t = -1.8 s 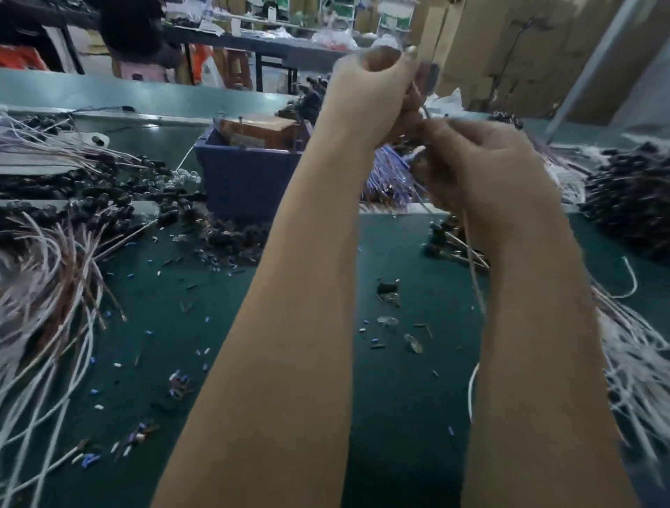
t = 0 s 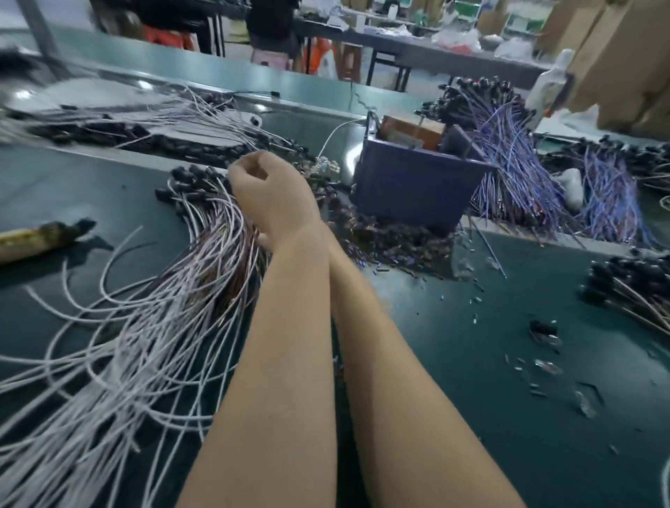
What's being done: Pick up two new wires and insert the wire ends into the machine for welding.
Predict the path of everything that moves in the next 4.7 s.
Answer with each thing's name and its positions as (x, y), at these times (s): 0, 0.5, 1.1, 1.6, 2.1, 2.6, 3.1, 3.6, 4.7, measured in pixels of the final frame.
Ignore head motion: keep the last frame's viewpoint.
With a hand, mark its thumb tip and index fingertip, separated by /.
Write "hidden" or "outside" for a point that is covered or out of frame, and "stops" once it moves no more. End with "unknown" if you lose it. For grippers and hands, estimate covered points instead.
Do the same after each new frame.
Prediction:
white and brown wire pair with black socket: hidden hidden (290, 228) (449, 251) (456, 256) (446, 285) (438, 295) (432, 299) (426, 255)
left hand: (261, 162)/(271, 154) (277, 145)/(287, 138) (309, 141)/(311, 125) (456, 170)/(454, 196) (420, 165)/(438, 166) (393, 202)/(372, 195) (388, 243)/(387, 229) (405, 244)/(405, 236) (397, 178)/(406, 164)

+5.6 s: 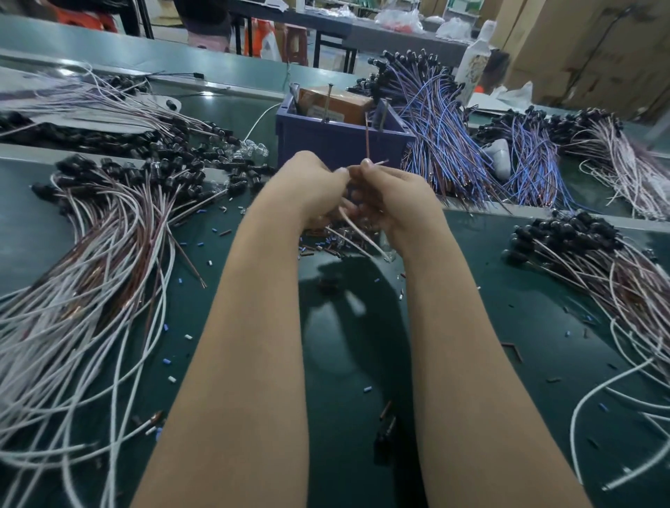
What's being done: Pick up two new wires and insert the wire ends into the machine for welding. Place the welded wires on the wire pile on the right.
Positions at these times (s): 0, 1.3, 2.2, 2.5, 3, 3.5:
white and brown wire pair with black socket: (359, 233) (355, 194) (355, 203) (364, 244) (382, 251) (376, 142)
left hand: (342, 169)/(344, 196) (294, 155)/(310, 158) (316, 167)/(326, 168) (333, 203)/(344, 210) (334, 199)/(352, 207) (337, 88)/(359, 107)
right hand: (359, 164)/(345, 174) (401, 166)/(398, 149) (389, 177)/(375, 166) (351, 236)/(361, 234) (348, 198)/(356, 200) (393, 154)/(375, 164)

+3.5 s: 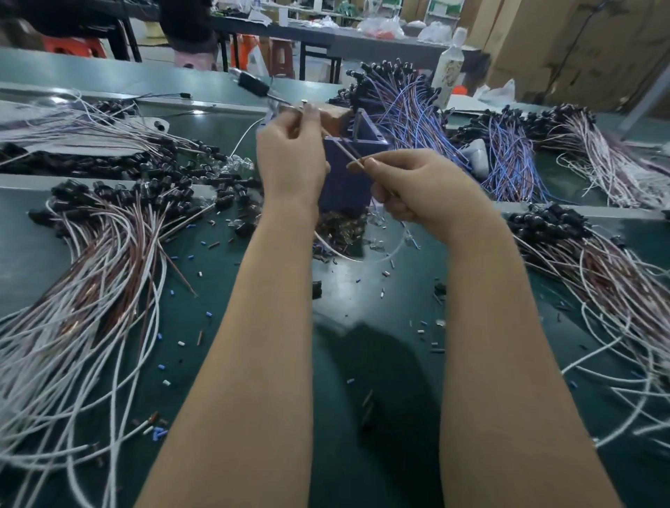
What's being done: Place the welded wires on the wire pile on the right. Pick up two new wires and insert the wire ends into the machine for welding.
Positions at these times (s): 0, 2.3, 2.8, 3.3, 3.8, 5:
white and brown wire pair with black socket: hidden hidden hidden (294, 156) (356, 195) (356, 199)

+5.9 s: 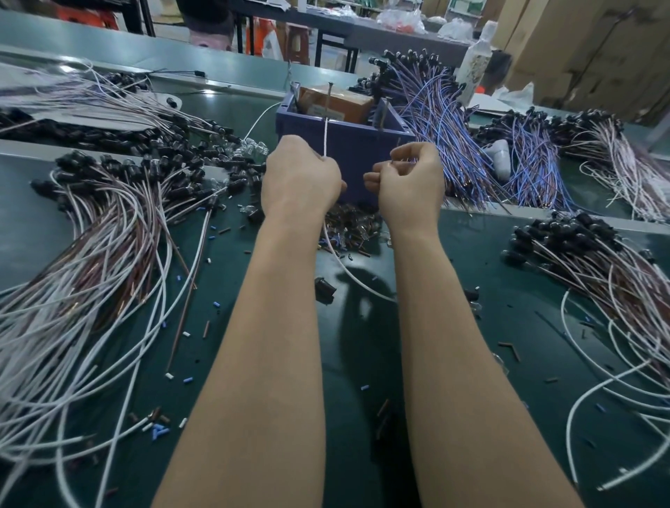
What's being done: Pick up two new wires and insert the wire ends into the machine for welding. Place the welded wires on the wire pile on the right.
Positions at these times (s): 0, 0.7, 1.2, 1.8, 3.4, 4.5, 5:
white and brown wire pair with black socket: (351, 274) (351, 267) (353, 269) (354, 267) outside hidden hidden
white and brown wire pair with black socket: (192, 278) (192, 278) (192, 278) (192, 278) (192, 278) (192, 278) (196, 261)
left hand: (318, 166)/(328, 176) (315, 158)/(328, 171) (322, 157)/(331, 170) (327, 155)/(335, 165) (669, 77)/outside (341, 107)/(357, 98) (220, 103)/(222, 84)
right hand: (394, 169)/(392, 156) (397, 170)/(390, 146) (400, 165)/(388, 146) (399, 169)/(387, 147) outside (339, 210)/(347, 216) unknown

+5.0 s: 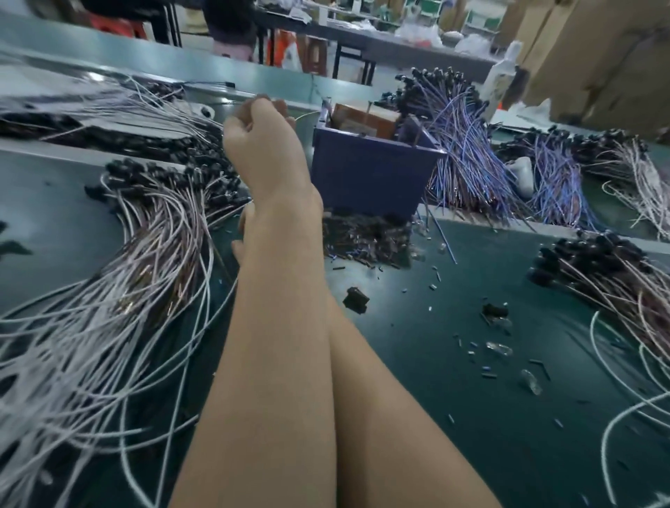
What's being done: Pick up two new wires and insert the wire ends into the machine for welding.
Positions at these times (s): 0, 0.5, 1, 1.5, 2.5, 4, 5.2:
white and brown wire pair with black socket: (239, 266) (244, 251) (369, 152) (398, 154) (382, 278) (392, 300) (387, 300)
left hand: (272, 119)/(277, 104) (309, 101)/(317, 100) (399, 150)/(420, 164) (400, 198)/(414, 207) (372, 166)/(388, 180) (362, 171)/(377, 190) (334, 167)/(344, 164)

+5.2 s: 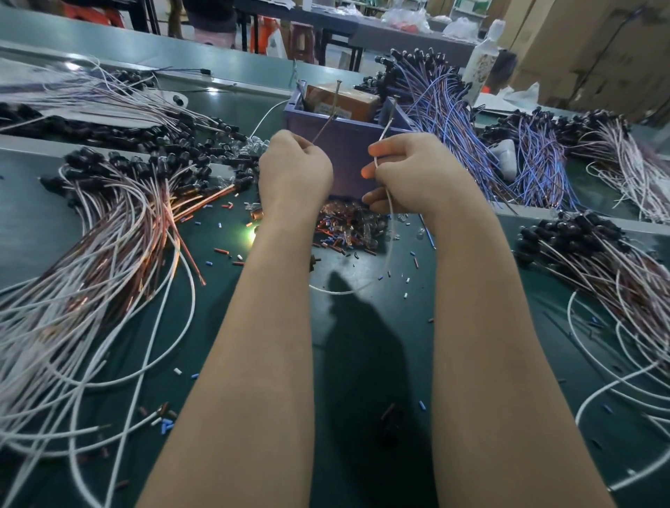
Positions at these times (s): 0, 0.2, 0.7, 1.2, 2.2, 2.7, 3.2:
white and brown wire pair with black socket: (361, 287) (357, 284) (359, 287) (361, 290) (358, 287) (330, 146) (665, 99)
left hand: (303, 151)/(314, 149) (298, 152)/(315, 156) (322, 155)/(320, 168) (331, 161)/(319, 171) (313, 144)/(321, 152) (297, 111)/(291, 131) (534, 23)/(561, 33)
right hand: (388, 171)/(368, 145) (390, 168)/(370, 143) (388, 169)/(367, 146) (388, 172)/(365, 153) (354, 171)/(351, 174) (332, 153)/(334, 157) outside

